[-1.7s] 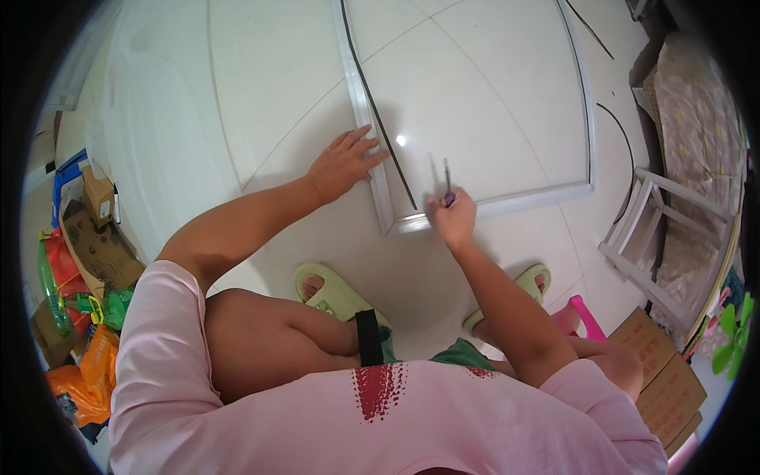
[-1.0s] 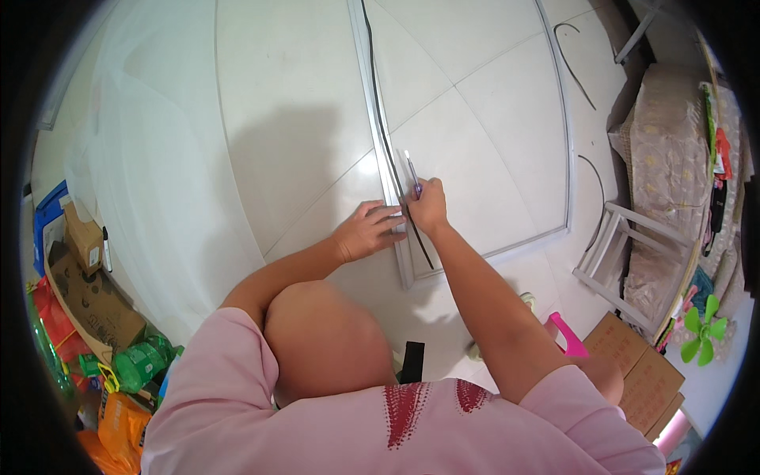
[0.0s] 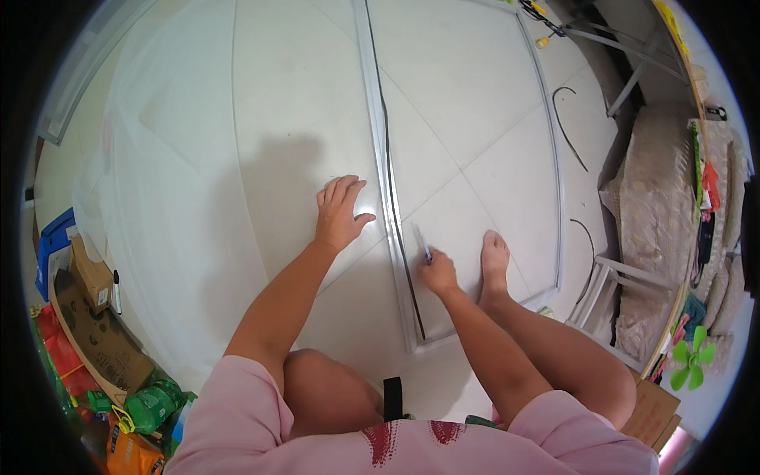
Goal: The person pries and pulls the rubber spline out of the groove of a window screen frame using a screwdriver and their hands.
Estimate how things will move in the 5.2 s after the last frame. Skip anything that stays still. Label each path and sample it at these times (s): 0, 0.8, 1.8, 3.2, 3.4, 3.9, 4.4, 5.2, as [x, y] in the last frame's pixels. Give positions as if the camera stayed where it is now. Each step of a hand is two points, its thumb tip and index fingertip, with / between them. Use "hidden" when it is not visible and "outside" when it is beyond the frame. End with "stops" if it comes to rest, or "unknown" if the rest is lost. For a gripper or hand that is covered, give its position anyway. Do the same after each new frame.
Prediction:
purple-handled screwdriver: [425, 249] [412, 159] [387, 103] [415, 108] [387, 100] [489, 180] [466, 269] [509, 308]
long black rubber spline: [388, 160] [397, 143] [385, 126] [399, 139] [387, 136] [426, 162] stops
aluminum window screen frame: [465, 154] [465, 154] [466, 142] [464, 148] [463, 145] [470, 155] [470, 155] [462, 171]
white screen mesh sheet: [243, 184] [243, 184] [234, 178] [238, 171] [238, 176] [244, 171] [244, 171] [266, 186]
left hand: [372, 217]/[364, 184] [355, 195]/[351, 192] [376, 154]/[360, 157] [364, 159]/[355, 160] [363, 159]/[354, 160] [376, 241]/[402, 225] [378, 251]/[394, 241] [366, 256]/[376, 257]
right hand: [417, 259]/[427, 259] [398, 160]/[404, 174] [376, 117]/[382, 123] [402, 121]/[407, 112] [378, 111]/[384, 110] [475, 190]/[480, 180] [460, 276]/[470, 263] [496, 298]/[499, 305]

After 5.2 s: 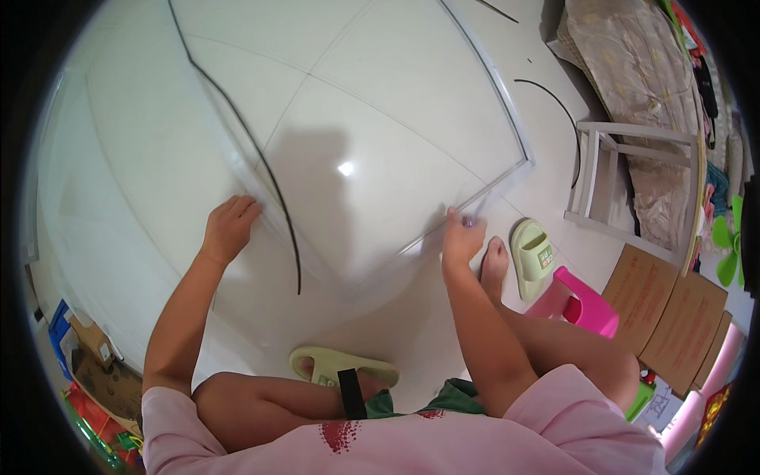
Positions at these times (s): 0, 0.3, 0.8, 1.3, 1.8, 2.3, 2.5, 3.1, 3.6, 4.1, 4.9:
purple-handled screwdriver: [471, 216] [470, 244] [447, 242] [443, 244] [436, 244] [455, 229] [402, 176] [333, 150] [340, 109] [309, 86] [299, 45]
long black rubber spline: [237, 115] [237, 115] [237, 115] [237, 115] [237, 115] [237, 115] [237, 115] [260, 94] [287, 86] [266, 100] [266, 100]
aluminum window screen frame: [338, 77] [340, 83] [372, 76] [372, 70] [368, 74] [360, 68] [348, 39] [348, 24] [363, 41] [367, 41] [351, 36]
white screen mesh sheet: [131, 196] [137, 198] [149, 182] [156, 184] [151, 187] [128, 192] [140, 198] [140, 190] [140, 186] [154, 197] [145, 184]
left hand: [252, 214]/[260, 211] [307, 256]/[291, 276] [348, 240]/[339, 254] [347, 247]/[339, 259] [337, 253]/[330, 259] [343, 256]/[334, 258] [349, 251]/[338, 253] [268, 121]/[249, 114] [282, 135]/[273, 141] [254, 176]/[249, 176] [236, 96]/[226, 104]
right hand: [447, 208]/[458, 215] [447, 235]/[448, 251] [421, 237]/[428, 250] [409, 243]/[419, 252] [407, 245]/[415, 256] [432, 227]/[437, 236] [384, 184]/[386, 177] [324, 168]/[336, 163] [325, 127]/[336, 132] [303, 107]/[309, 109] [281, 58]/[281, 60]

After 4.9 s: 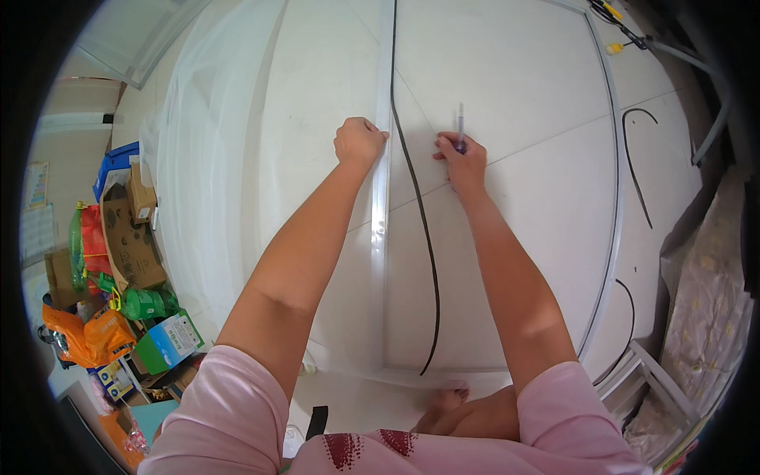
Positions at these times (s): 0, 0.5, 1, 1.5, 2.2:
purple-handled screwdriver: [461, 135] [405, 114] [401, 116] [396, 104] [389, 102]
long black rubber spline: [406, 154] [410, 156] [394, 157] [394, 151] [385, 152]
aluminum window screen frame: [508, 154] [499, 162] [493, 158] [490, 158] [484, 157]
white screen mesh sheet: [264, 154] [263, 170] [261, 165] stops
left hand: [383, 137]/[371, 138] [374, 130]/[361, 130] [364, 118]/[357, 120] [370, 106]/[355, 108] [361, 101]/[350, 108]
right hand: [438, 138]/[438, 138] [389, 130]/[395, 136] [383, 126]/[385, 138] [379, 120]/[384, 127] [373, 119]/[376, 121]

